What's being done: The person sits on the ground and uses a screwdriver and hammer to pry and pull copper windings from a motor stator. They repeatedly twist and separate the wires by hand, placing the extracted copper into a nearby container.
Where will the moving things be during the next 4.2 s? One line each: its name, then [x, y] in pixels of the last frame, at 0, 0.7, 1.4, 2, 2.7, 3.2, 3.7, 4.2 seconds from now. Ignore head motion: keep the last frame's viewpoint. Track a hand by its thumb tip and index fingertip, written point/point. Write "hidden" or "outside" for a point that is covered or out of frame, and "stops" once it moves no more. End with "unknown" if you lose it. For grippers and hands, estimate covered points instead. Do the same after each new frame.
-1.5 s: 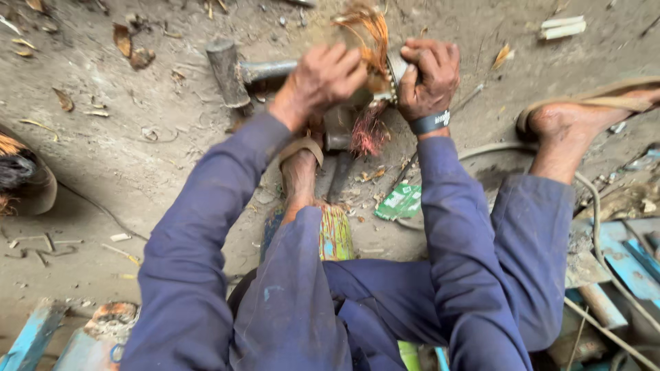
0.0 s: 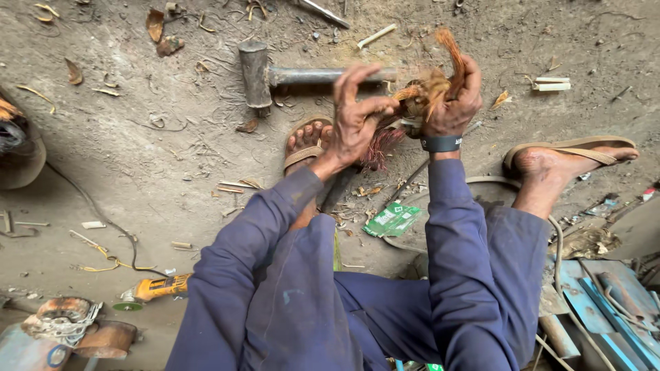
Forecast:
motor stator with copper windings: [425, 99] [430, 106] [412, 90] [417, 94] [419, 108] [424, 102] [418, 99] [411, 102]
left hand: [381, 106]/[394, 106] [407, 109]/[405, 124] [383, 50]/[386, 63] [367, 52]/[368, 48] [402, 97]/[401, 94] [394, 89]/[391, 90] [389, 115]/[393, 103] [361, 112]/[361, 98]
right hand: [444, 70]/[456, 53] [438, 83]/[449, 73] [413, 81]/[435, 66] [397, 118]/[400, 108] [385, 141]/[387, 137] [397, 147]/[400, 127] [402, 96]/[404, 90] [393, 110]/[400, 110]

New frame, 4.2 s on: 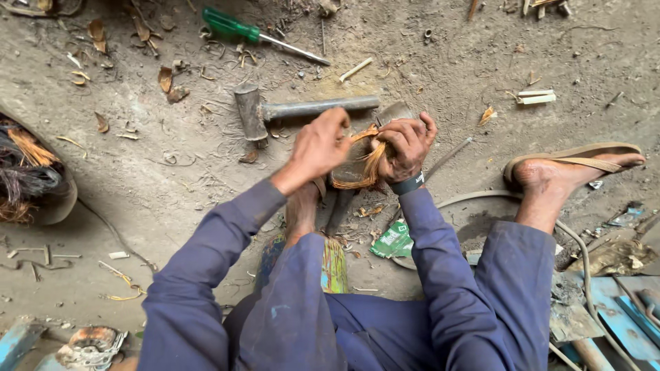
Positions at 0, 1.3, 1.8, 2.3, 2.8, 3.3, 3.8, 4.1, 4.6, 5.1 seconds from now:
motor stator with copper windings: [388, 129] [381, 131] [390, 133] [390, 133] [386, 135] [400, 137] [428, 143] [426, 152] stops
left hand: [343, 139]/[344, 127] [344, 131]/[339, 133] [369, 136]/[367, 133] [345, 134]/[356, 125] [376, 154]/[370, 151] [373, 160]/[396, 112] [394, 186]/[435, 120] [434, 153]/[454, 135] [452, 125]/[433, 117] [458, 120]/[440, 114]
right hand: [371, 137]/[378, 137] [379, 127]/[386, 114] [391, 126]/[388, 122] [372, 140]/[388, 124] [365, 144]/[378, 127] [389, 151]/[385, 152] [493, 160]/[454, 174] [493, 168]/[456, 183] [487, 173]/[448, 188] [451, 192]/[428, 197]

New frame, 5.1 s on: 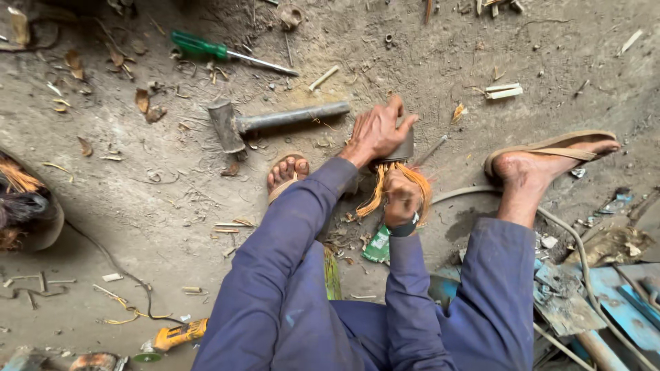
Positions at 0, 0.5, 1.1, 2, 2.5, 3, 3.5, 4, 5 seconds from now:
motor stator with copper windings: [395, 149] [375, 128] [388, 125] [390, 117] [390, 117] [390, 117] [390, 117] [390, 117] [361, 115]
left hand: [413, 114]/[396, 111] [382, 91]/[374, 99] [374, 143]/[408, 111] [235, 304]/[236, 279] [230, 318]/[235, 294] [222, 300]/[239, 278] outside/[223, 338] [307, 149]/[306, 102] [360, 121]/[352, 93]
right hand: [413, 186]/[396, 194] [366, 178]/[356, 173] [376, 178]/[382, 167] [337, 358]/[338, 311] [304, 310]/[298, 272] [318, 282]/[313, 276] [294, 347]/[291, 313] [392, 208]/[412, 183] [379, 132]/[379, 111]

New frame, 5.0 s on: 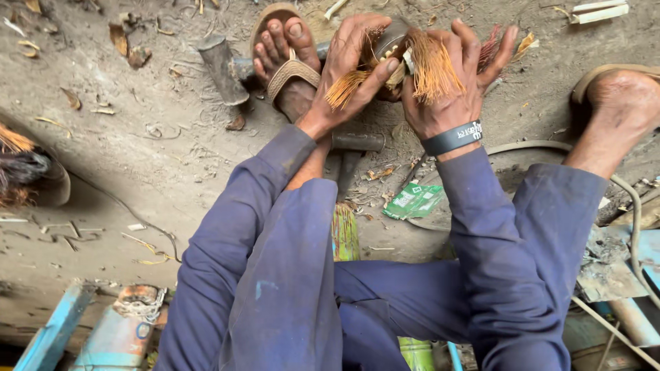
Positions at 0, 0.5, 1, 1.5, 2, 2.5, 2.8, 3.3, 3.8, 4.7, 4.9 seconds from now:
left hand: [394, 63]/[385, 22] [398, 70]/[379, 21] [384, 63]/[378, 21] [384, 66]/[370, 18] [385, 70]/[369, 17] [383, 70]/[370, 22] [382, 70]/[371, 27] [379, 69]/[364, 25] [386, 72]/[369, 28] stops
right hand: [418, 79]/[420, 49] [531, 25]/[552, 17] [412, 65]/[415, 51] [385, 109]/[389, 76] [407, 69]/[416, 68] [487, 34]/[505, 18] [415, 63]/[424, 37] [427, 49]/[432, 52] [578, 14]/[586, 16] [428, 54]/[422, 36] [427, 56]/[424, 42]

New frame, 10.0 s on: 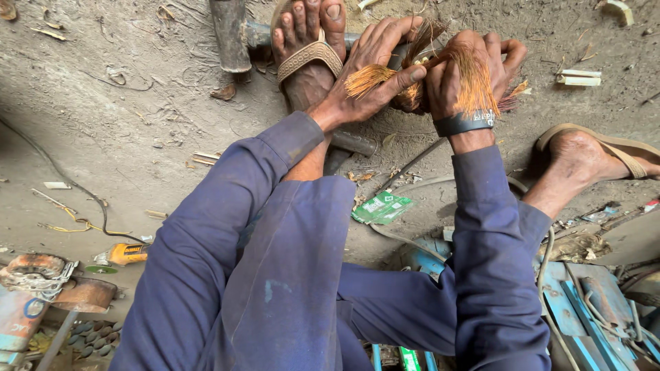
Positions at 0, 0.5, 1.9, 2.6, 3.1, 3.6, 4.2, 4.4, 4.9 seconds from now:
motor stator with copper windings: [425, 64] [419, 59] [480, 81] [476, 73] [490, 64] [473, 72] [498, 91] [493, 85] [491, 82]
green-handled screwdriver: hidden outside [504, 136] [492, 135] [446, 94] [455, 94] [556, 87] [551, 69] [545, 63]
left hand: [424, 77]/[416, 19] outside [479, 154]/[494, 139] [458, 156]/[477, 150] [410, 118]/[437, 100] [418, 103]/[440, 94] [536, 84]/[549, 81] [534, 62]/[537, 63] [535, 55]/[538, 58]
right hand: [448, 67]/[454, 62] [438, 104]/[497, 44] [455, 110]/[539, 77] [448, 108]/[526, 72] [449, 109]/[512, 75] [459, 108]/[488, 90] [452, 95]/[496, 74] [456, 88]/[490, 77] [459, 91]/[490, 76]

